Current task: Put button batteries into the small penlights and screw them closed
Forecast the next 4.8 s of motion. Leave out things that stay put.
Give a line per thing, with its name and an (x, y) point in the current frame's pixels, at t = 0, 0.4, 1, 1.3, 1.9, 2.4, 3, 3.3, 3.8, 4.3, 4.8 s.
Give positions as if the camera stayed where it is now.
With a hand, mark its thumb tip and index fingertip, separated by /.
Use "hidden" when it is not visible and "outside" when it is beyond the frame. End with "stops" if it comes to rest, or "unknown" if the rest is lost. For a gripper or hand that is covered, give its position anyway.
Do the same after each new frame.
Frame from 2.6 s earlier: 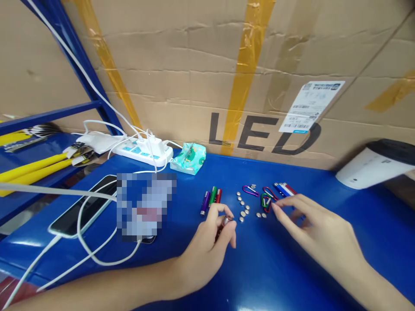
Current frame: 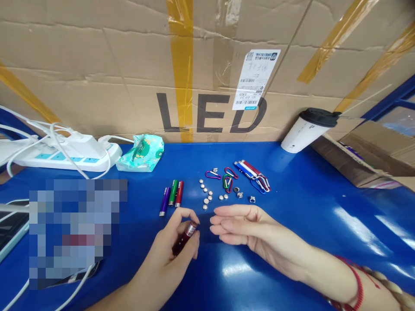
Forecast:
right hand: (224, 224)/(216, 211) (224, 223)/(215, 218) (221, 228)/(212, 216) (222, 235)/(217, 223) (221, 223)/(213, 214) (219, 216)/(210, 206) (224, 206)/(227, 220) (225, 200)/(246, 221) (223, 208)/(232, 225) (240, 220)/(241, 229) (244, 227)/(244, 232)

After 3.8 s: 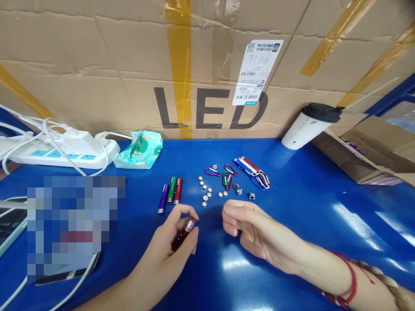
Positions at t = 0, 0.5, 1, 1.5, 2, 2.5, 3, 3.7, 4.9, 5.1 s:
right hand: (222, 206)/(231, 222) (239, 217)/(241, 226) (243, 224)/(244, 229) (239, 216)/(241, 231) (234, 231)/(232, 244) (229, 235)/(226, 244) (221, 218)/(226, 239) (222, 207)/(236, 229) (217, 234)/(215, 232) (222, 223)/(220, 236)

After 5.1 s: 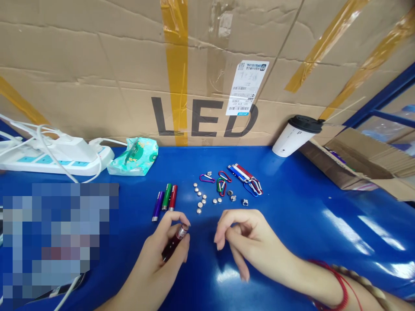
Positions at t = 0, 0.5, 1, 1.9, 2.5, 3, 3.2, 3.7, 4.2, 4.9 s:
right hand: (216, 229)/(214, 243) (212, 232)/(206, 222) (215, 233)/(203, 206) (213, 242)/(213, 231) (213, 227)/(205, 213) (212, 230)/(203, 209) (211, 230)/(202, 208) (213, 226)/(205, 209) (209, 235)/(203, 211) (210, 225)/(204, 211)

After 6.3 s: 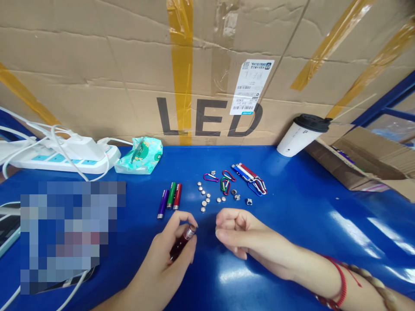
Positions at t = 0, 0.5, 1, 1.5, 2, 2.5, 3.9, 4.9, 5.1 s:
right hand: (216, 242)/(218, 230) (222, 232)/(226, 235) (244, 231)/(246, 239) (244, 238)/(245, 253) (241, 232)/(242, 249) (237, 233)/(240, 249) (242, 216)/(248, 225) (245, 221)/(241, 224) (242, 225)/(250, 238)

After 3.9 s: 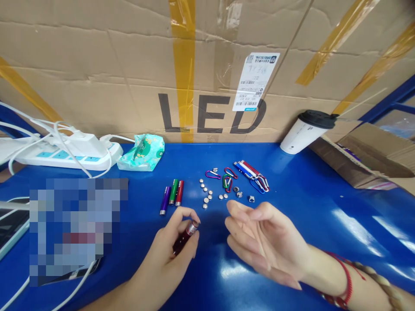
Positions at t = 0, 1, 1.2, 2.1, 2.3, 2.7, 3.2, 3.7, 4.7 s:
silver button battery: (209, 197) (209, 197) (209, 197) (209, 197) (209, 197) (209, 197) (209, 197) (213, 210) hidden
left hand: (197, 227)/(197, 227) (199, 228)/(199, 226) (199, 228)/(199, 225) (197, 231)/(198, 228) (193, 230)/(194, 223) (189, 225)/(189, 218) (193, 226)/(196, 223) (192, 229)/(197, 227) (193, 240)/(202, 247)
right hand: (245, 212)/(251, 222) (248, 217)/(244, 220) (245, 221)/(253, 234) (238, 222)/(251, 247) (233, 225)/(250, 250) (219, 267)/(234, 268) (213, 231)/(204, 200) (215, 222)/(208, 212) (208, 240)/(213, 231)

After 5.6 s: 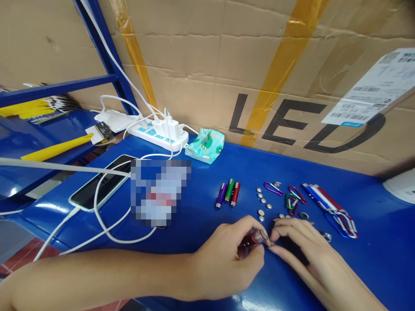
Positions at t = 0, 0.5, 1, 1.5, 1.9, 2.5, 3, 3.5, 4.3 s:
dark red penlight: (251, 242) (258, 243) (253, 239) (254, 237) (255, 236) (263, 242) (261, 240) stops
silver button battery: (270, 244) (270, 242) (269, 241) (269, 239) (270, 240) (285, 245) (281, 231) (276, 216) (276, 216)
left hand: (259, 248)/(268, 247) (264, 254)/(271, 253) (258, 247)/(267, 249) (259, 243)/(266, 246) (265, 248)/(267, 247) (270, 247)/(279, 257) (273, 244)/(278, 255) (272, 238)/(276, 253) (274, 240)/(279, 254)
right hand: (270, 244)/(270, 241) (281, 240)/(280, 235) (284, 245)/(264, 227) (285, 250)/(267, 239) (276, 245)/(271, 243) (295, 256)/(286, 246) (292, 240)/(283, 235) (307, 217)/(304, 205) (294, 217)/(290, 212)

